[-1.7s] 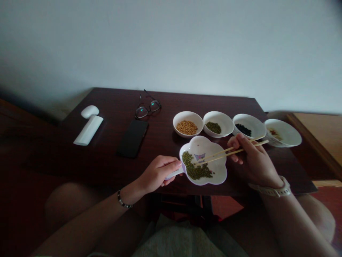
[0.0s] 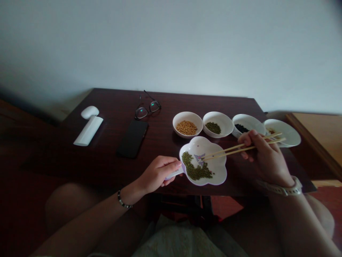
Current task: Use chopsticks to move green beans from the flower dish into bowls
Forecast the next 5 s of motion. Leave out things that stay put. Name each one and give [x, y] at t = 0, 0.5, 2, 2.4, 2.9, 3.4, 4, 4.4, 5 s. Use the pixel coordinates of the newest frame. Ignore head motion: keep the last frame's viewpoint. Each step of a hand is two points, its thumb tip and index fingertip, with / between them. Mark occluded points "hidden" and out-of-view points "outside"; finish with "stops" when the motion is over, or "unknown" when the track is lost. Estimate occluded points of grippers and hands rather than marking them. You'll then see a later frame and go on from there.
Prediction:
white flower-shaped dish with handle: [203, 161] [204, 162] [206, 164] [193, 166] [188, 180] [191, 183] [207, 180] [219, 179] [220, 165]
pair of wooden chopsticks: [243, 147] [262, 138] hidden [269, 195] [247, 186] [251, 185] [253, 193] hidden [269, 151]
left hand: [184, 162]/[180, 177] [184, 164]/[180, 177] [189, 166]/[183, 181] [170, 166]/[166, 181] [165, 176]/[156, 191] [169, 179]/[159, 193] [185, 179]/[176, 193] [194, 180]/[188, 194] [198, 170]/[189, 186]
right hand: [251, 130]/[248, 145] [279, 122]/[277, 134] unknown

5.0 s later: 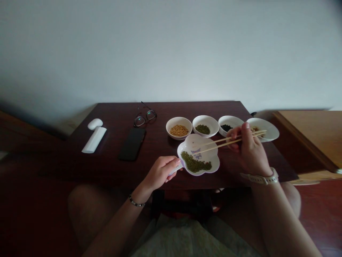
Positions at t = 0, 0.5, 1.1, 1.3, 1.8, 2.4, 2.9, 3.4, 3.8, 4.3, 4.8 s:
pair of wooden chopsticks: [230, 141] [220, 147] [217, 146] [215, 146] [216, 145] [241, 120] [217, 140] [213, 143] stops
right hand: [244, 122]/[233, 140] [229, 129]/[221, 145] [223, 129]/[218, 143] [221, 130]/[216, 145] [225, 129]/[220, 142] [257, 103]/[244, 118] [224, 123]/[218, 138] [218, 127]/[214, 141] [219, 126]/[216, 141] [218, 128]/[214, 143] [217, 129]/[215, 143]

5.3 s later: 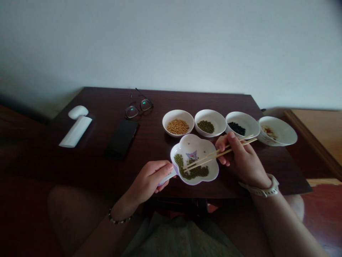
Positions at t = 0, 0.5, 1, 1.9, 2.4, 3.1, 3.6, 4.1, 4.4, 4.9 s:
pair of wooden chopsticks: [221, 152] [227, 149] [259, 130] [232, 147] [261, 129] [230, 148] [228, 149] [225, 150] [230, 148] [228, 149]
right hand: [228, 132]/[221, 150] [239, 128]/[231, 147] [284, 111]/[267, 129] [240, 126]/[233, 144] [283, 112]/[270, 128] [236, 128]/[228, 147] [234, 130]/[228, 146] [233, 130]/[227, 148] [237, 129]/[232, 146] [235, 130]/[228, 148]

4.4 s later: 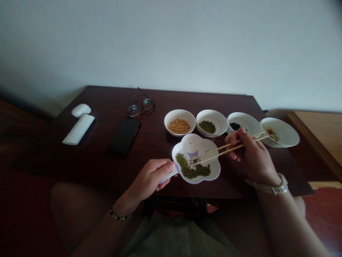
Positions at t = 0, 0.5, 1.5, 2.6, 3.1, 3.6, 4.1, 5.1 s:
pair of wooden chopsticks: [231, 147] [230, 148] [228, 148] [237, 143] [255, 134] [228, 148] stops
right hand: [239, 128]/[233, 145] [236, 129]/[229, 147] [236, 129]/[229, 147] [251, 122]/[246, 139] [275, 118]/[262, 134] [233, 130]/[228, 147] [235, 129]/[229, 147] [237, 129]/[232, 146]

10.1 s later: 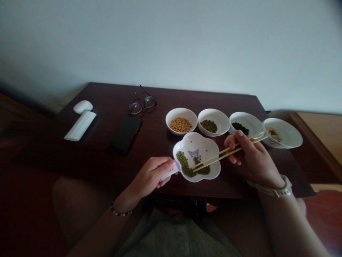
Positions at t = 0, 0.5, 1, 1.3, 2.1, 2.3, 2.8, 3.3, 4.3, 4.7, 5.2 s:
white flower-shaped dish with handle: [197, 157] [197, 157] [197, 157] [197, 157] [196, 157] [196, 157] [200, 159] [209, 165] [220, 189] [211, 170] [198, 158]
pair of wooden chopsticks: [230, 151] [229, 150] [234, 146] [233, 147] [237, 146] [237, 145] [250, 142] [272, 142] [275, 149] [250, 149] [230, 149]
left hand: [176, 161]/[167, 177] [177, 161]/[168, 177] [176, 161]/[168, 177] [176, 160]/[168, 177] [176, 161]/[167, 177] [176, 161]/[167, 177] [177, 161]/[174, 178] [183, 166]/[179, 183] [190, 187]/[172, 203] [185, 167]/[169, 181] [175, 158]/[164, 174]
right hand: [237, 130]/[230, 148] [236, 130]/[231, 148] [244, 127]/[235, 145] [240, 129]/[232, 146] [248, 125]/[239, 143] [247, 126]/[238, 144] [269, 121]/[257, 140] [305, 118]/[294, 136] [319, 127]/[290, 140] [275, 125]/[258, 143] [240, 128]/[233, 145]

